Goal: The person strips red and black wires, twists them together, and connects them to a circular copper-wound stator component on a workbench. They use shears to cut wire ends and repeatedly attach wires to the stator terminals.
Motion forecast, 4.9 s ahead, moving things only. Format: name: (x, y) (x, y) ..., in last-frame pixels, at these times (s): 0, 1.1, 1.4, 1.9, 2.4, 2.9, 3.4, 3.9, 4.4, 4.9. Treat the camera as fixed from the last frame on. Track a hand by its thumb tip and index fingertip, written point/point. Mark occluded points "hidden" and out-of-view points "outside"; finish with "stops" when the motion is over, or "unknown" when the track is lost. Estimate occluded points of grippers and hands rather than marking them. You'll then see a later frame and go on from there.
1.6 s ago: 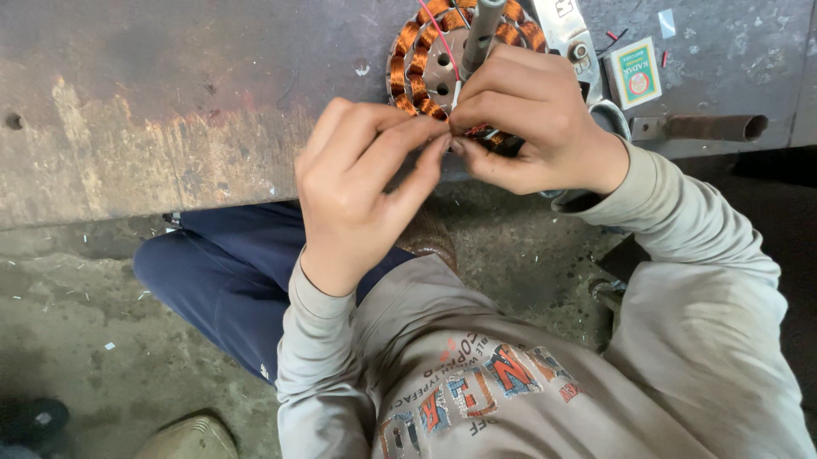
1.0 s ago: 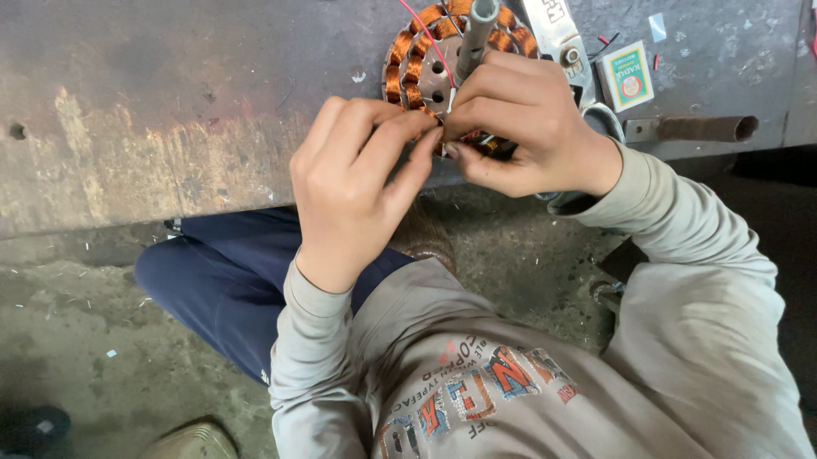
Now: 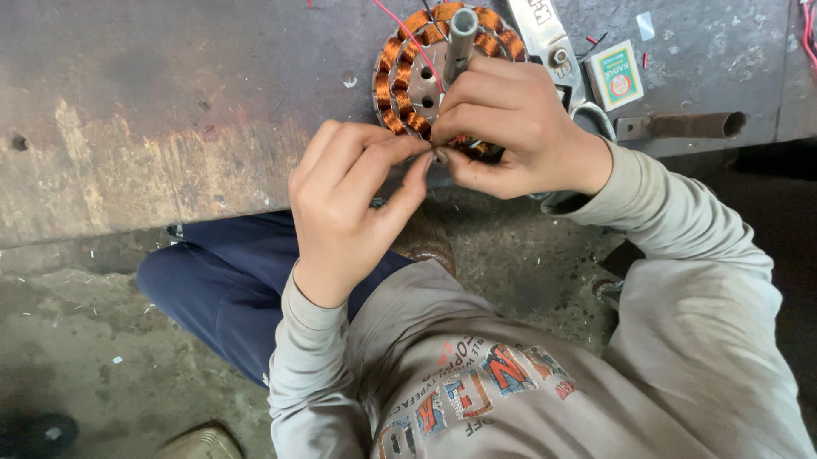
large metal shears: (559, 57) (559, 57) (559, 57) (559, 57) (559, 57) (550, 64) (574, 83) (652, 151) (418, 233) (445, 232)
left hand: (422, 163)/(413, 147) (418, 161)/(415, 138) (416, 158)/(409, 146) (421, 165)/(409, 148) (415, 155)/(408, 145) (410, 131)/(403, 124) (418, 133)/(411, 126) (412, 127)/(406, 119) (400, 135)/(395, 123) (404, 141)/(401, 134)
right hand: (448, 152)/(447, 137) (444, 156)/(445, 141) (442, 155)/(440, 141) (443, 156)/(439, 139) (561, 155)/(579, 129) (535, 163)/(577, 134) (562, 161)/(561, 160) (556, 212)/(566, 207) (418, 304)/(438, 288) (431, 288)/(455, 292)

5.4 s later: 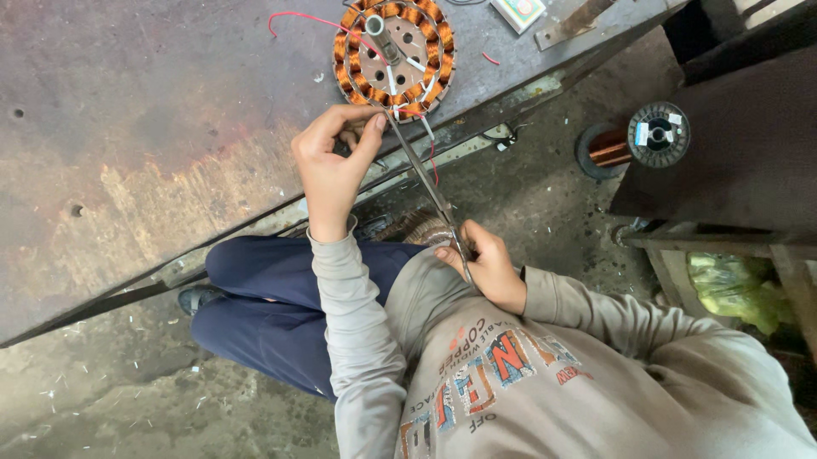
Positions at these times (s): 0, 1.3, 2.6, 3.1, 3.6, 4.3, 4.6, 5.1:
large metal shears: (437, 198) (468, 15) (472, 8) stops
red wire with long white sleeve: (429, 130) (429, 130) (440, 124) (459, 122) (469, 114) (467, 106) (462, 109) (454, 111)
left hand: (378, 119)/(374, 112) (384, 113)/(376, 104) (396, 114)/(390, 108) (399, 106)/(387, 105) (405, 117)/(407, 99) (409, 121)/(411, 97) (405, 124)/(413, 98) (414, 119)/(411, 97)
right hand: (438, 251)/(467, 252) (476, 89)/(492, 73) (447, 133)/(451, 122) (439, 116)/(442, 106) (446, 110)/(444, 98) (446, 110)/(444, 93) (447, 115)/(443, 97) (444, 117)/(440, 99)

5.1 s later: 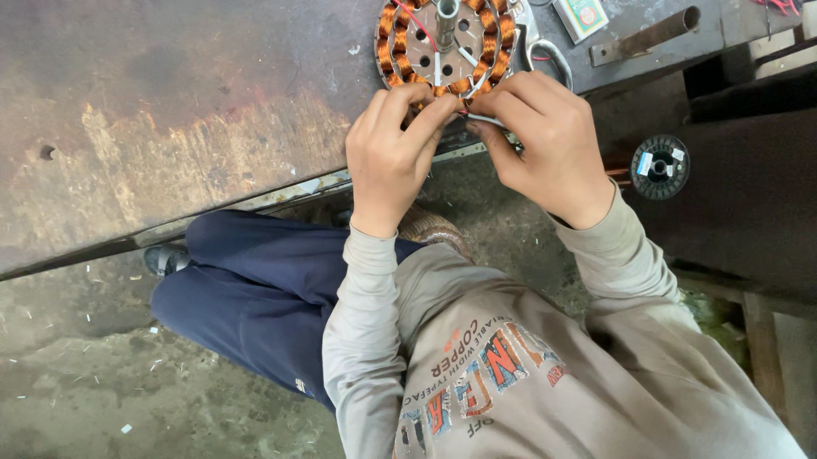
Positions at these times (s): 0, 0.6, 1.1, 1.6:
red wire with long white sleeve: (485, 119) (484, 121) (483, 118) (468, 106)

